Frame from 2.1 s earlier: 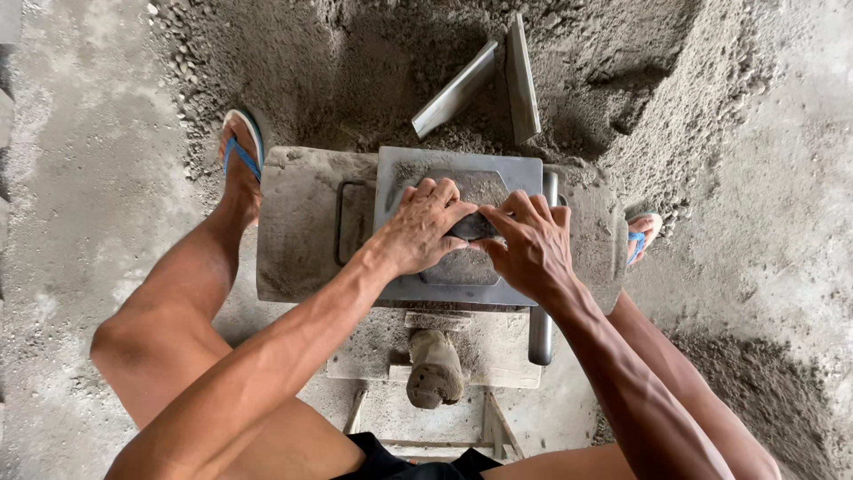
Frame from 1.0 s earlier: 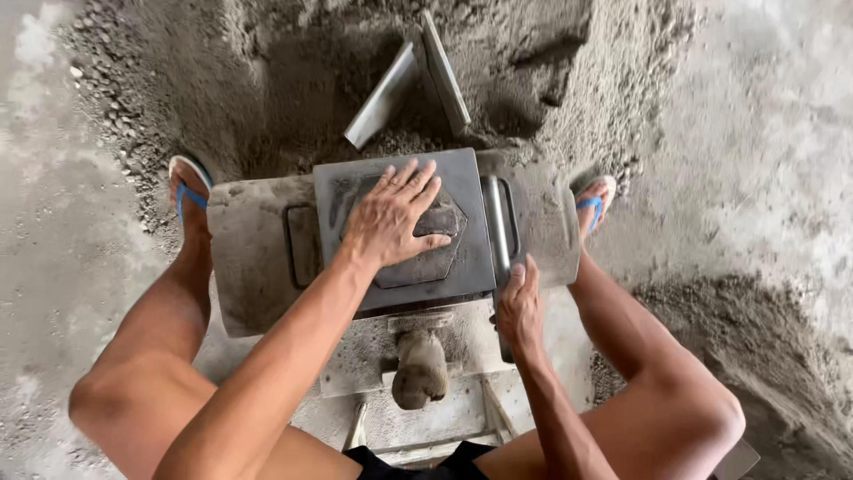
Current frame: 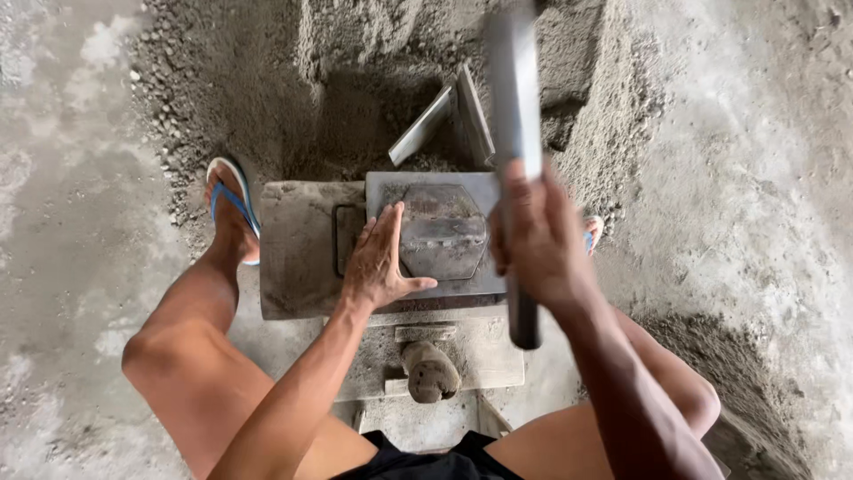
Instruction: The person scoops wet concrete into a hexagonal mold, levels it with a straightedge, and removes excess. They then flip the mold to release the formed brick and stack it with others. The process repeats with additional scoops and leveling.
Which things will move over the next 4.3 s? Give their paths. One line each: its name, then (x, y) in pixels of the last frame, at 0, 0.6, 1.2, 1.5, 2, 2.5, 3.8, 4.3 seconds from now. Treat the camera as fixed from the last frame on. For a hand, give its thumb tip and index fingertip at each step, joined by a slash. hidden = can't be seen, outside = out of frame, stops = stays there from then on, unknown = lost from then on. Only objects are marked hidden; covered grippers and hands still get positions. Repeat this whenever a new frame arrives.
long steel tamping bar: (517, 173) (556, 153) (467, 271) (472, 271) (470, 273) (463, 266) (470, 271) (464, 274)
left hand: (438, 296)/(400, 215) (439, 289)/(399, 211) (444, 285)/(406, 210) (446, 287)/(409, 210) (447, 280)/(410, 205) (437, 265)/(402, 192) (444, 262)/(410, 195) (444, 261)/(410, 195)
right hand: (512, 178)/(489, 198) (522, 186)/(501, 201) (456, 245)/(455, 275) (467, 243)/(462, 272) (464, 246)/(462, 277) (454, 233)/(450, 261) (470, 244)/(465, 278) (464, 253)/(461, 280)

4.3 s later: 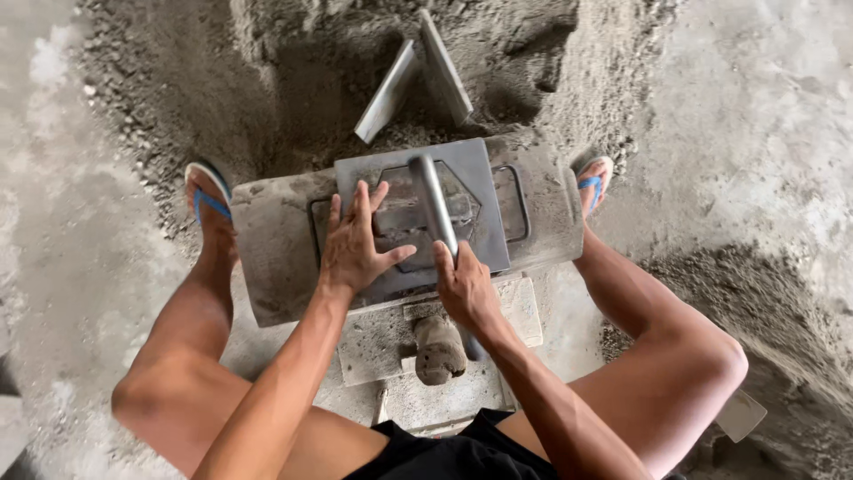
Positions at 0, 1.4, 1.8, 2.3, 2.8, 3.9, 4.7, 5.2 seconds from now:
hexagonal metal press lid with handle: (425, 215) (421, 219) (421, 219) (421, 219) (422, 213) (456, 389) (452, 366) (435, 337)
square steel mold with hexagonal cavity and side handles: (421, 217) (421, 217) (421, 217) (427, 228) (421, 211) (440, 334) (434, 351) (434, 351)
long steel tamping bar: (449, 257) (566, 191) (570, 186) (580, 202) stops
left hand: (416, 255)/(368, 188) (567, 169)/(575, 149) (528, 155)/(542, 131) (321, 201)/(322, 216) (321, 191)/(327, 207) (363, 320)/(370, 334) (472, 410)/(457, 369) (445, 376)/(428, 335)
right hand: (434, 244)/(440, 271) (575, 197)/(593, 198) (571, 190)/(590, 176) (512, 176)/(508, 168) (499, 159)/(498, 157) (507, 296)/(501, 297) (476, 401)/(468, 369) (451, 368)/(438, 336)

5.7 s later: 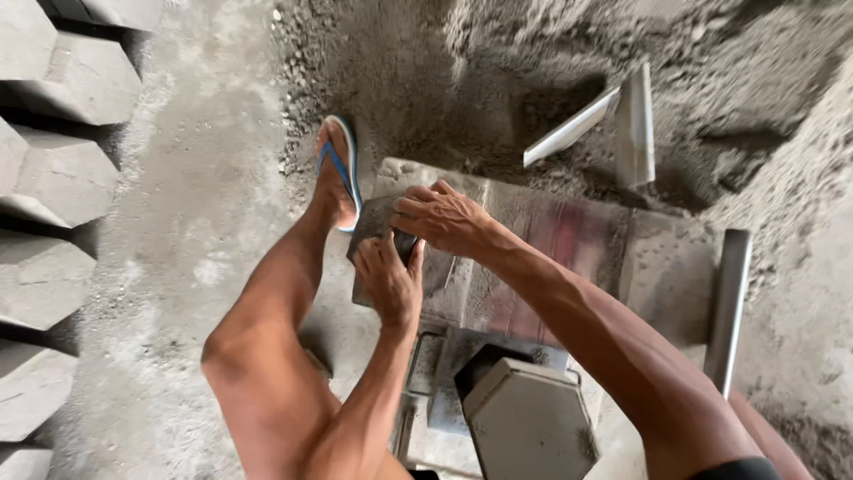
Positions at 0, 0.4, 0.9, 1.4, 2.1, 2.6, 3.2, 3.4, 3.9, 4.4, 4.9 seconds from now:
hexagonal metal press lid with handle: (386, 247) (406, 254) stops
hexagonal concrete brick: (530, 423) (530, 423) (527, 426) (570, 336) hidden hidden hidden hidden outside outside outside
left hand: (424, 249)/(392, 243) (464, 334)/(474, 325) (452, 371)/(493, 371) (466, 285)/(509, 257) unknown
right hand: (420, 238)/(402, 231) (557, 314)/(547, 291) (629, 428)/(589, 399) (687, 329)/(620, 299) unknown

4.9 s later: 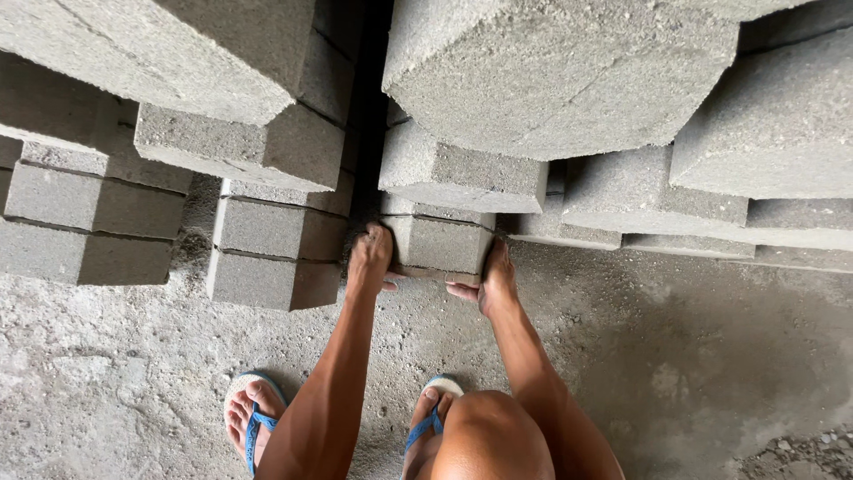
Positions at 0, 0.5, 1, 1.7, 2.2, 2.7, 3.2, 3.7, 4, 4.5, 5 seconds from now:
black hexagonal base plate: (437, 275) (434, 278) (436, 278) (434, 282) outside hidden hidden hidden hidden outside outside
left hand: (386, 256)/(377, 232) (377, 261)/(374, 237) (377, 268)/(383, 273) (380, 278)/(389, 281) unknown
right hand: (502, 243)/(485, 253) (503, 247)/(484, 254) (495, 282)/(487, 270) (492, 298)/(479, 293) unknown

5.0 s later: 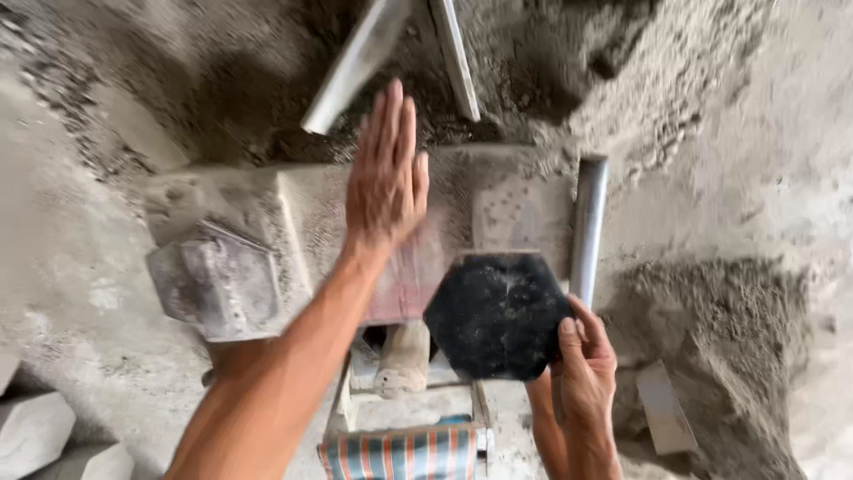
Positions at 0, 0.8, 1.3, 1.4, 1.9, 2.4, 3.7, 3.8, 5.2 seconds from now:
square steel mold with hexagonal cavity and side handles: (404, 349) (404, 349) (404, 349) (404, 349) (411, 333) (403, 439) hidden hidden (383, 262)
folded metal scoop plate: (355, 64) (355, 64) (355, 64) (355, 64) (355, 64) (355, 64) (370, 20) outside (303, 5)
flat metal scoop plate: (454, 57) (454, 57) (454, 57) (454, 57) (454, 57) (454, 57) outside outside (464, 21)
black hexagonal base plate: (498, 316) (401, 252) (405, 245) (405, 245) (405, 245) (405, 245) hidden hidden hidden
left hand: (422, 169)/(413, 123) (366, 294)/(337, 276) (395, 381)/(401, 380) (387, 382)/(386, 381) (333, 315)/(331, 304) (291, 421)/(291, 413) (335, 42)/(332, 65) outside (283, 73)/(300, 68)
right hand: (565, 330)/(566, 304) (454, 288)/(456, 267) (486, 390)/(489, 376) (478, 392)/(482, 356) (479, 321)/(491, 310) (519, 405)/(510, 418) outside outside (437, 62)/(423, 82)

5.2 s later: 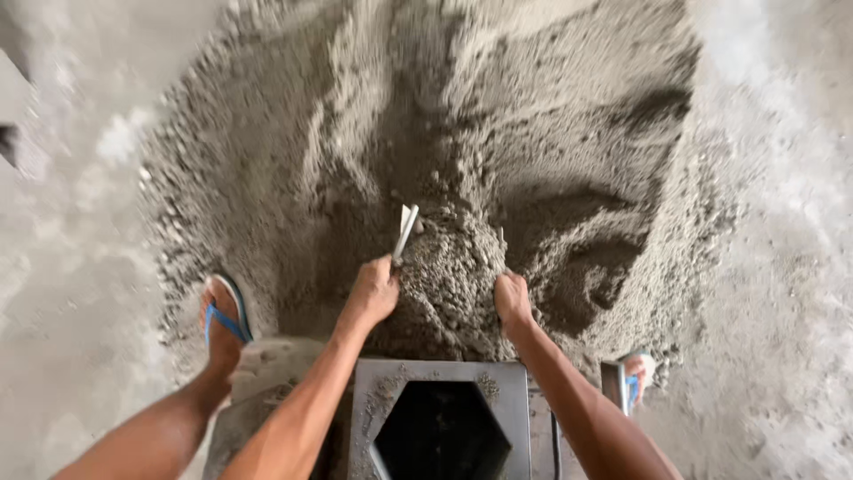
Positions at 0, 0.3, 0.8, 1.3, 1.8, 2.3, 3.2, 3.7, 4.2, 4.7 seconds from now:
folded metal scoop plate: (404, 237) (400, 231) (412, 334) (405, 377) (452, 398) (406, 224) (409, 342) (399, 393) (458, 370) (403, 380)
flat metal scoop plate: (503, 256) (526, 237) (519, 302) (499, 356) outside (461, 291) (442, 382) (513, 396) (465, 424) (478, 374)
left hand: (395, 273)/(402, 272) (391, 318)/(390, 296) (392, 406)/(388, 395) outside/(387, 453) (402, 465)/(431, 442) (385, 280)/(388, 255) (376, 452)/(382, 412) outside/(389, 464) (404, 445)/(436, 418) outside/(394, 460)
right hand: (499, 277)/(487, 288) (527, 304)/(523, 281) (542, 398)/(534, 402) outside/(508, 430) outside (479, 312)/(483, 309) (483, 457)/(451, 437) outside outside outside/(497, 446)

